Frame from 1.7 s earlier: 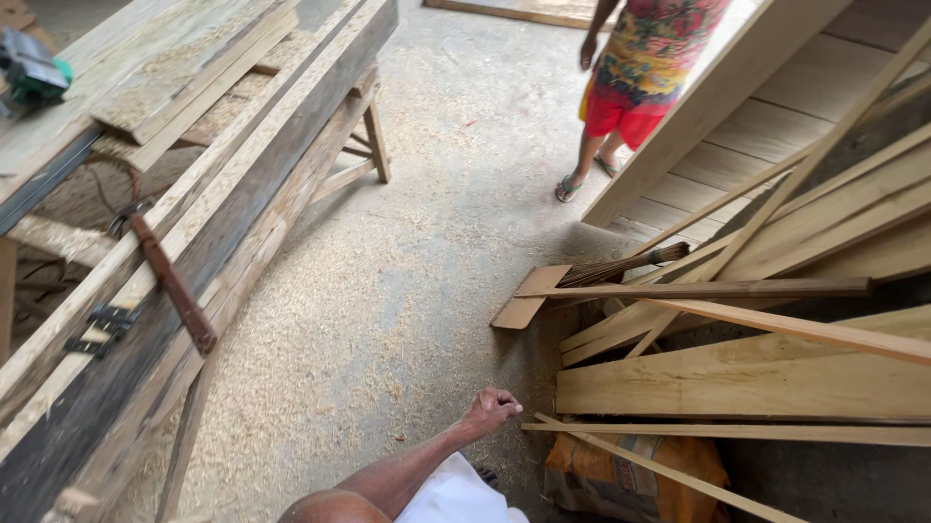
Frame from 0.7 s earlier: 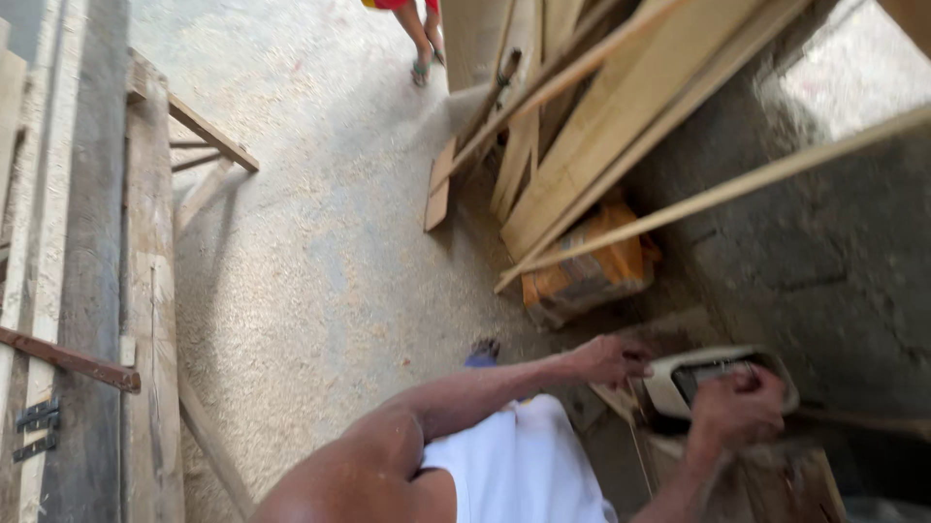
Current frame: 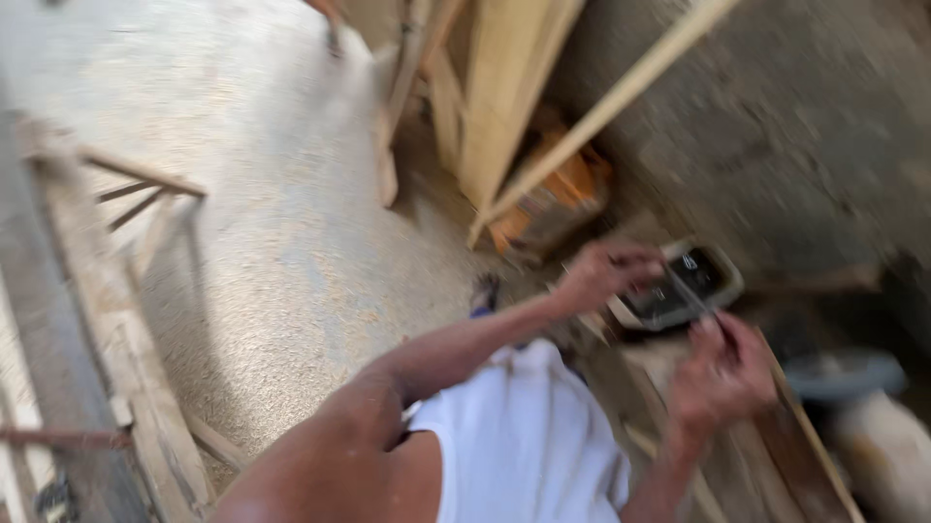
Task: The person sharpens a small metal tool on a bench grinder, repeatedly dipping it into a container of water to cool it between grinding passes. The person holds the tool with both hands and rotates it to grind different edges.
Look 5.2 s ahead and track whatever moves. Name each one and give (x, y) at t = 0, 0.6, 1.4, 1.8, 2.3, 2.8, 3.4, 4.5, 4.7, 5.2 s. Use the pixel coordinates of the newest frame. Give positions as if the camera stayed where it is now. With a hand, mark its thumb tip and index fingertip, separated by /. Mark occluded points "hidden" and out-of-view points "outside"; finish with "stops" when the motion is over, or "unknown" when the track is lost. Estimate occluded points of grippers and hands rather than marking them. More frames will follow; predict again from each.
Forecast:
slotted metal planer blade: (688, 291) (723, 354) (783, 405) (779, 409) (792, 435) (775, 402) (761, 381) (750, 390) (749, 381) (773, 432)
left hand: (656, 271)/(663, 262) (688, 327)/(701, 315) (776, 374)/(776, 367) (777, 380)/(766, 369) (778, 390)/(767, 382) (756, 361)/(747, 356) (752, 348)/(746, 339) (734, 348)/(727, 344) (736, 343)/(731, 338) (764, 394)/(756, 388)
right hand: (714, 318)/(718, 314) (742, 394)/(760, 385) (800, 440)/(809, 442) (793, 440)/(795, 451) (808, 467)/(806, 479) (792, 439)/(796, 451) (782, 421)/(784, 432) (771, 423)/(767, 434) (764, 413)/(763, 425) (784, 465)/(783, 473)

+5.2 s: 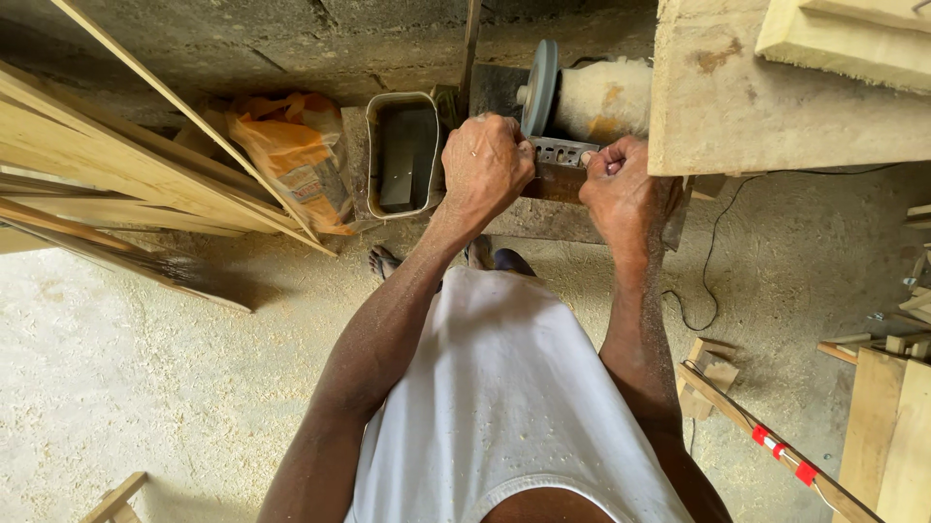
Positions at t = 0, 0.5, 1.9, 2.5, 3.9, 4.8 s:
slotted metal planer blade: (561, 153) (536, 146) (567, 157) (505, 146) (442, 165) (408, 122)
left hand: (520, 142)/(515, 143) (488, 133)/(488, 134) (520, 147)/(514, 148) (463, 139)/(460, 133) (416, 156)/(407, 143) (344, 226)/(348, 217)
right hand: (597, 158)/(601, 165) (579, 150)/(580, 158) (604, 163)/(605, 168) (547, 152)/(548, 157) (482, 186)/(485, 179) (397, 123)/(403, 92)

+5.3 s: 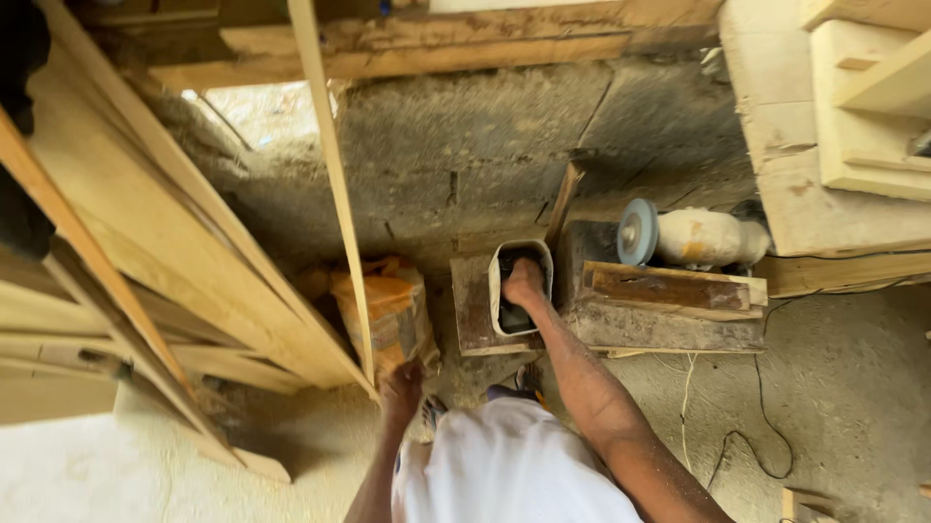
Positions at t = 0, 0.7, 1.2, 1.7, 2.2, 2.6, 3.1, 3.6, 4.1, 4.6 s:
slotted metal planer blade: hidden hidden hidden (503, 278) (604, 293) (653, 300) (631, 283) (621, 283) (632, 274) (622, 262)
left hand: (424, 360)/(425, 363) (471, 419)/(466, 421) (476, 421)/(470, 418) (448, 390)/(447, 374) (578, 317)/(574, 307) (624, 306)/(620, 294) (612, 280)/(605, 278) (606, 275)/(592, 276) (606, 267)/(595, 268) (599, 260)/(589, 262)
right hand: (506, 279)/(512, 281) (510, 262)/(507, 260) (512, 265)/(518, 277) (502, 284)/(510, 270) (625, 291)/(625, 288) (671, 301)/(670, 294) (657, 287)/(659, 284) (648, 288)/(651, 288) (658, 275)/(659, 278) (638, 260)/(645, 260)

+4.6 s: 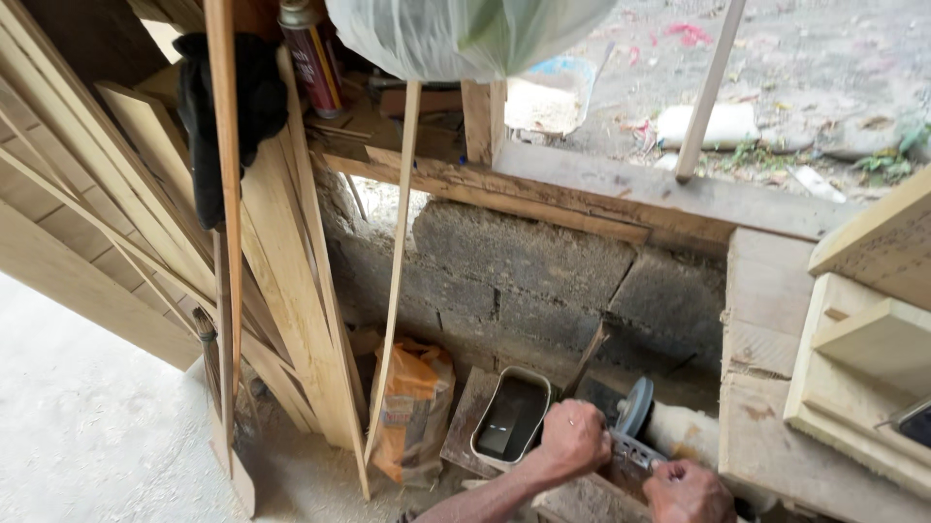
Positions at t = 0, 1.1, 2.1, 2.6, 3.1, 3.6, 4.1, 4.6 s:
slotted metal planer blade: (634, 452) (643, 468) (633, 480) (639, 483) (601, 455) (649, 489) (616, 466) (608, 459)
left hand: (605, 435)/(595, 433) (610, 449)/(597, 440) (599, 454)/(592, 458) (603, 457)/(600, 453) (574, 435)/(569, 431) (612, 461)/(608, 458) (585, 443)/(582, 438) (579, 437)/(574, 438)
right hand: (656, 460)/(666, 465) (664, 474)/(675, 482) (668, 505)/(672, 510) (670, 511)/(677, 519) (625, 477)/(632, 487) (680, 512)/(685, 518) (649, 485)/(652, 497) (641, 480)/(645, 488)

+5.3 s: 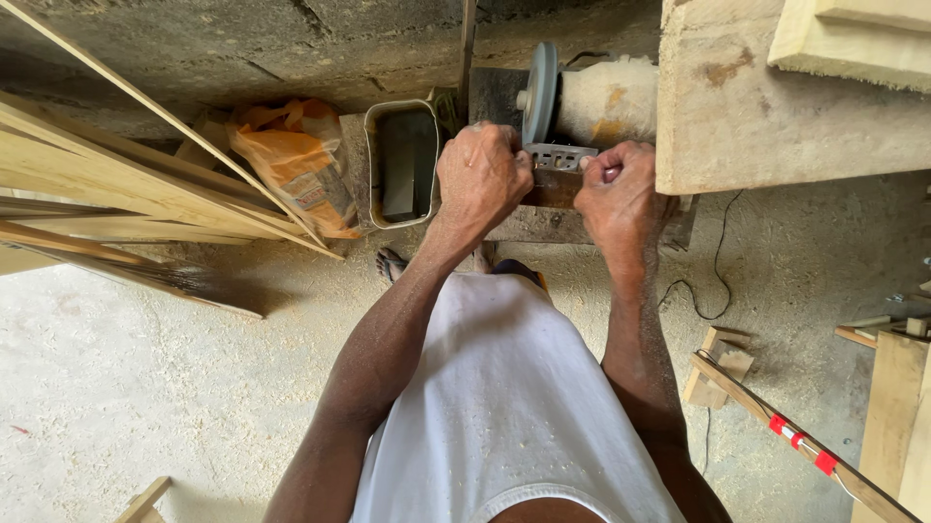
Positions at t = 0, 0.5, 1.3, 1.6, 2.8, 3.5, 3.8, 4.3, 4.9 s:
slotted metal planer blade: (560, 158) (508, 153) (568, 160) (542, 156) (571, 160) (523, 154) (505, 153) (562, 160) (517, 153)
left hand: (512, 151)/(510, 153) (466, 146)/(462, 141) (526, 155)/(519, 155) (499, 148)/(496, 146) (529, 154)/(523, 154) (479, 147)/(476, 146) (463, 149)/(460, 145) (515, 152)/(510, 153) (477, 149)/(470, 149)
right hand: (596, 165)/(601, 172) (543, 155)/(550, 164) (597, 165)/(607, 169) (585, 162)/(589, 166) (605, 165)/(612, 171) (563, 159)/(567, 169) (544, 160)/(548, 168) (598, 165)/(602, 173) (553, 157)/(560, 165)

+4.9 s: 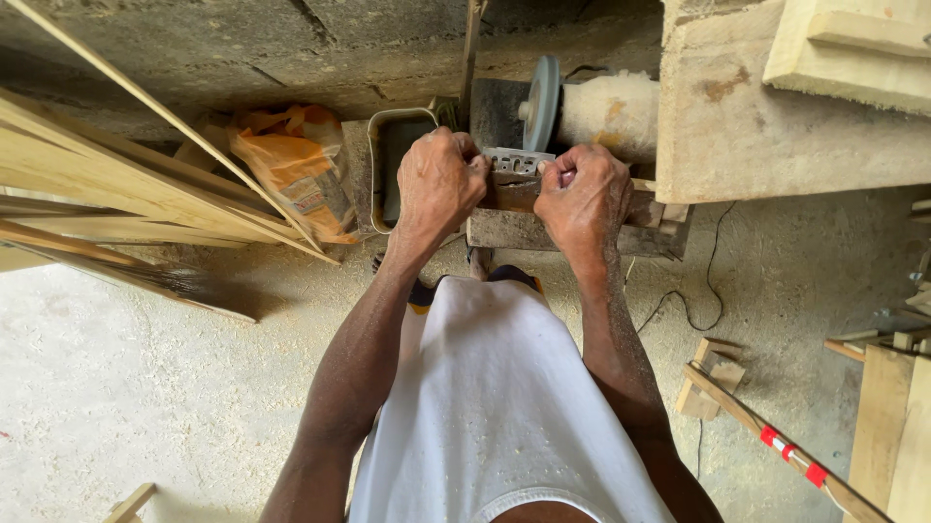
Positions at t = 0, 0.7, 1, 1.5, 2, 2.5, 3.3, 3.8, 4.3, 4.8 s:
slotted metal planer blade: (516, 163) (398, 168) (372, 171) (392, 147) (395, 163) (396, 177) (387, 136) (372, 141) (356, 146) (426, 180)
left hand: (478, 158)/(471, 158) (385, 194)/(387, 189) (336, 187)/(361, 199) (326, 224)/(335, 209) (352, 196)/(360, 184) (404, 125)/(418, 116) (365, 140)/(370, 123) (338, 194)/(349, 181) (387, 219)/(385, 191) (396, 194)/(394, 177)
right hand: (551, 168)/(558, 176) (411, 148)/(420, 142) (381, 140)/(392, 136) (380, 141)/(390, 118) (398, 137)/(401, 138) (397, 188)/(399, 189) (383, 154)/(387, 160) (387, 123)/(386, 119) (356, 155)/(365, 139) (467, 176)/(455, 171)

